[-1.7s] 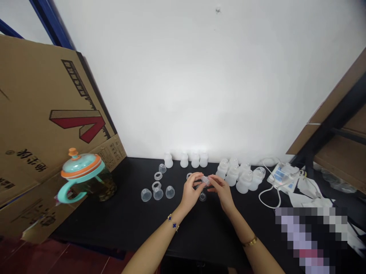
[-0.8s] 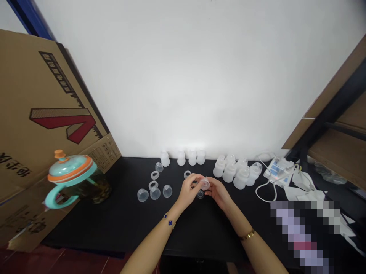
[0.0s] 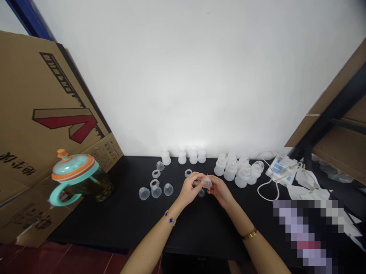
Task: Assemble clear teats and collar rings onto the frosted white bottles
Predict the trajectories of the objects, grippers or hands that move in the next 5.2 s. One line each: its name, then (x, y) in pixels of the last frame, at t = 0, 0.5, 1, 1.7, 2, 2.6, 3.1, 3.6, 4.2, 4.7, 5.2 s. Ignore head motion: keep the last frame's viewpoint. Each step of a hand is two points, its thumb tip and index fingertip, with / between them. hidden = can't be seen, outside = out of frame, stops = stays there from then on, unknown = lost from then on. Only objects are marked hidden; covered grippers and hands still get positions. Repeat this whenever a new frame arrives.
clear teat with collar ring: (206, 183) (207, 184) (206, 183) (202, 180) stops
right hand: (206, 177)/(206, 179) (207, 177)/(207, 180) (206, 177)/(205, 178) (202, 178)/(202, 178) (203, 178)/(202, 179) (203, 179)/(201, 179) (203, 180)/(201, 177) (204, 178)/(204, 177) (204, 181)/(202, 173) stops

